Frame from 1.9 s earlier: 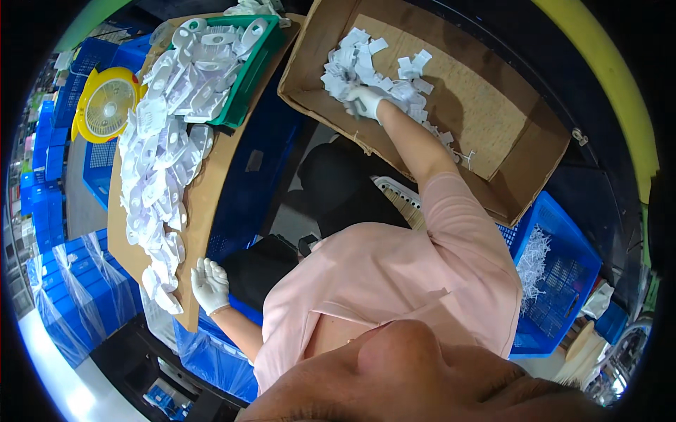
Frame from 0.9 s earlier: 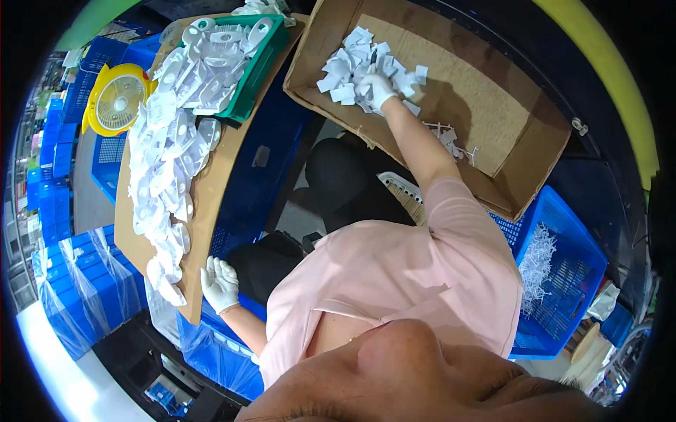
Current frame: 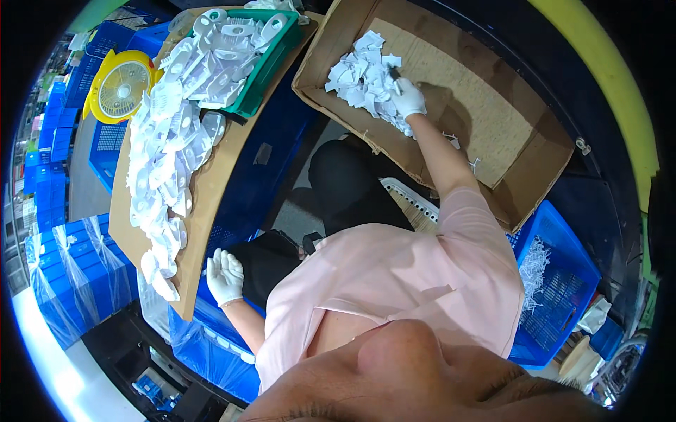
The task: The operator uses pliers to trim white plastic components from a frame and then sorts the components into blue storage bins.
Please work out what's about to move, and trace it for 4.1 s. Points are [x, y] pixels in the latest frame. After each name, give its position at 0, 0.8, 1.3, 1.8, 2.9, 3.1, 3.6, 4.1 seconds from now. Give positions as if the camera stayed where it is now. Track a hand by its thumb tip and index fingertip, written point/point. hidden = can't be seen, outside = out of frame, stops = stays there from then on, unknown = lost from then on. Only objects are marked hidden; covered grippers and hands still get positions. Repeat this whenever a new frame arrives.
white-handled cutting pliers: [393, 74] [405, 71] [370, 97] [312, 220] [316, 228] [307, 227] [454, 123] [465, 110]
white plastic housing: hidden hidden [314, 161] [228, 260] [261, 241] [251, 246] [146, 230] [157, 235]
left hand: [207, 259]/[216, 250] [223, 240]/[234, 231] [245, 214]/[276, 194] [228, 276]/[225, 214] [276, 252]/[257, 212] [229, 236]/[233, 206] [133, 228]/[126, 246] [197, 243]/[177, 247]
right hand: [387, 90]/[396, 83] [409, 79]/[412, 73] [339, 136]/[340, 131] [310, 249]/[284, 229] [320, 240]/[316, 238] [322, 237]/[322, 233] [442, 135]/[447, 134] [459, 126]/[465, 128]

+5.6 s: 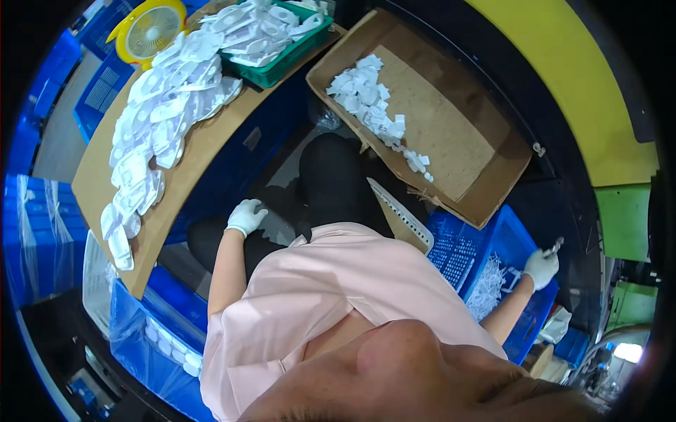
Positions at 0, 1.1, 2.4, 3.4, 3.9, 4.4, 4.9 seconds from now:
white-handled cutting pliers: [553, 248] [202, 132] [214, 137] stops
left hand: [266, 210]/[260, 201] [257, 208]/[252, 205] [264, 219]/[256, 212] [363, 87]/[349, 81] [361, 80]/[355, 87] [366, 74]/[359, 80] [361, 98]/[362, 96]
right hand: [544, 246]/[550, 248] [218, 147]/[214, 141] [372, 98]/[375, 87] [360, 115]/[371, 93] [359, 120]/[375, 92] [375, 118]/[389, 89] [358, 123]/[365, 104]

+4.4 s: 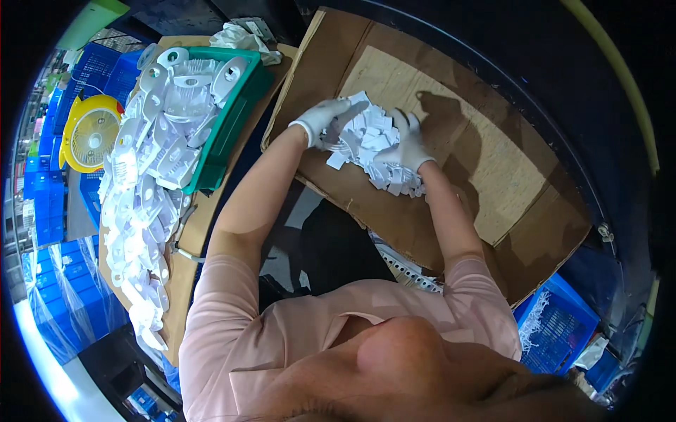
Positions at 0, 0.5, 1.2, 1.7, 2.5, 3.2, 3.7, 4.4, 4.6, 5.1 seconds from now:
handful of small white plastic tabs: [364, 135] [355, 146] [371, 134] [372, 132] [284, 233] [180, 357] [175, 368] [138, 377] stops
left hand: [350, 102]/[347, 106] [355, 132]/[357, 125] [335, 132]/[348, 120] [325, 123]/[343, 113] [264, 222]/[277, 194] [177, 364]/[166, 326] [173, 370]/[163, 348] [134, 382]/[134, 364] [142, 361]/[144, 348] [196, 346]/[193, 347]
right hand: [378, 155]/[390, 109] [359, 164]/[365, 133] [384, 140]/[373, 117] [395, 135]/[384, 114] [282, 244]/[279, 214] [204, 371]/[157, 335] [194, 374]/[162, 364] [110, 357]/[112, 348] [112, 335]/[115, 334] [158, 313]/[163, 309]

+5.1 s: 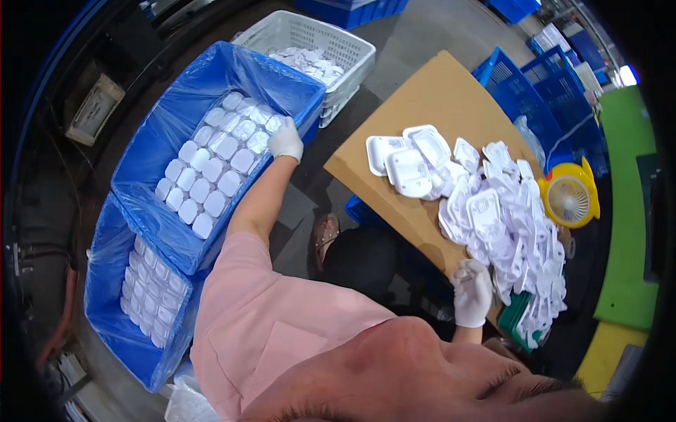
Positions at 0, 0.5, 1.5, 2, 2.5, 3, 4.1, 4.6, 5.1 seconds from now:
left hand: [293, 131]/[290, 124] [274, 168]/[263, 148] [399, 282]/[415, 272] [396, 295]/[411, 287] [396, 307]/[410, 302] [444, 381]/[463, 363] [448, 382]/[445, 386] [446, 384]/[444, 386] [453, 373]/[449, 379]
right hand: [482, 275]/[471, 263] [453, 332]/[449, 324] [458, 347]/[478, 351] [452, 366]/[459, 372] [455, 343]/[466, 343] [455, 382]/[449, 380] [438, 361]/[455, 364] [437, 363]/[445, 364] [447, 410]/[453, 402]

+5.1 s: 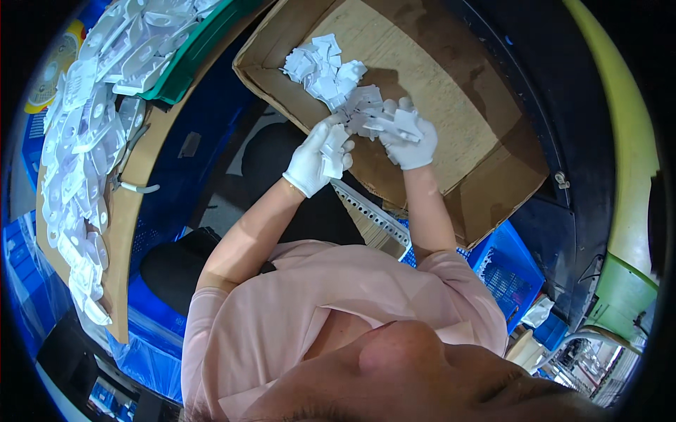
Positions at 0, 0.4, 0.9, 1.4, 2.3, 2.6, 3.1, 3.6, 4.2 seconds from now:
handful of small white plastic tabs: [334, 151] [332, 152] [331, 146] [329, 152] [318, 175] stops
handful of small white plastic tabs: hidden hidden hidden hidden hidden hidden hidden [356, 109] [405, 116]
left hand: [321, 124]/[342, 118] [307, 129]/[336, 114] [331, 155]/[338, 115] [321, 162]/[334, 120] [311, 184]/[327, 143] stops
right hand: [417, 117]/[402, 103] [322, 160]/[322, 125] [348, 151]/[341, 105] [399, 96]/[387, 91] [346, 113]/[353, 97] [378, 99]/[370, 95] [348, 105]/[365, 86] [350, 110]/[350, 100] [419, 110]/[401, 103]

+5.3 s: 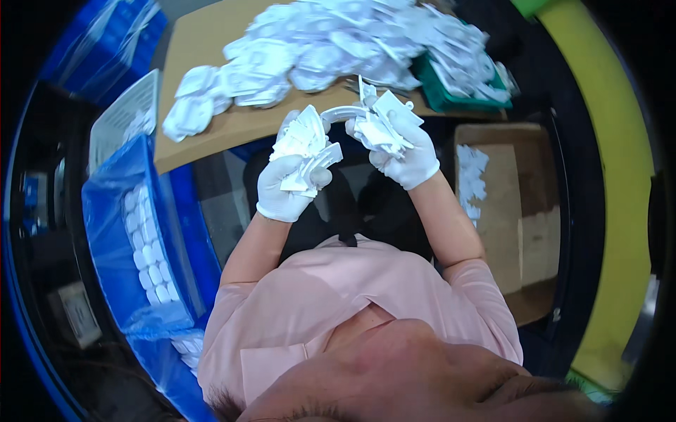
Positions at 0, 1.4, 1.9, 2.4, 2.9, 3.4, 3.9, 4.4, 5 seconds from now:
handful of small white plastic tabs: [306, 150] [96, 124] [122, 128] hidden hidden hidden hidden hidden hidden
handful of small white plastic tabs: [380, 123] [125, 125] hidden hidden hidden hidden hidden hidden hidden
thin white plastic sprue: hidden hidden hidden hidden [467, 251] [467, 251] [467, 251] [467, 251] [502, 268]
left hand: [297, 162]/[298, 113] [80, 135]/[89, 122] [116, 182]/[121, 175] [313, 159]/[333, 160] [439, 210]/[440, 217] [423, 204]/[426, 211] [431, 211]/[436, 219] stops
right hand: [395, 111]/[364, 101] [271, 13]/[252, 27] [459, 84]/[436, 75] [517, 222]/[512, 218] [446, 247]/[450, 246] [457, 223]/[470, 223] [457, 211]/[469, 210] [486, 279]/[489, 275] [500, 279]/[501, 272]

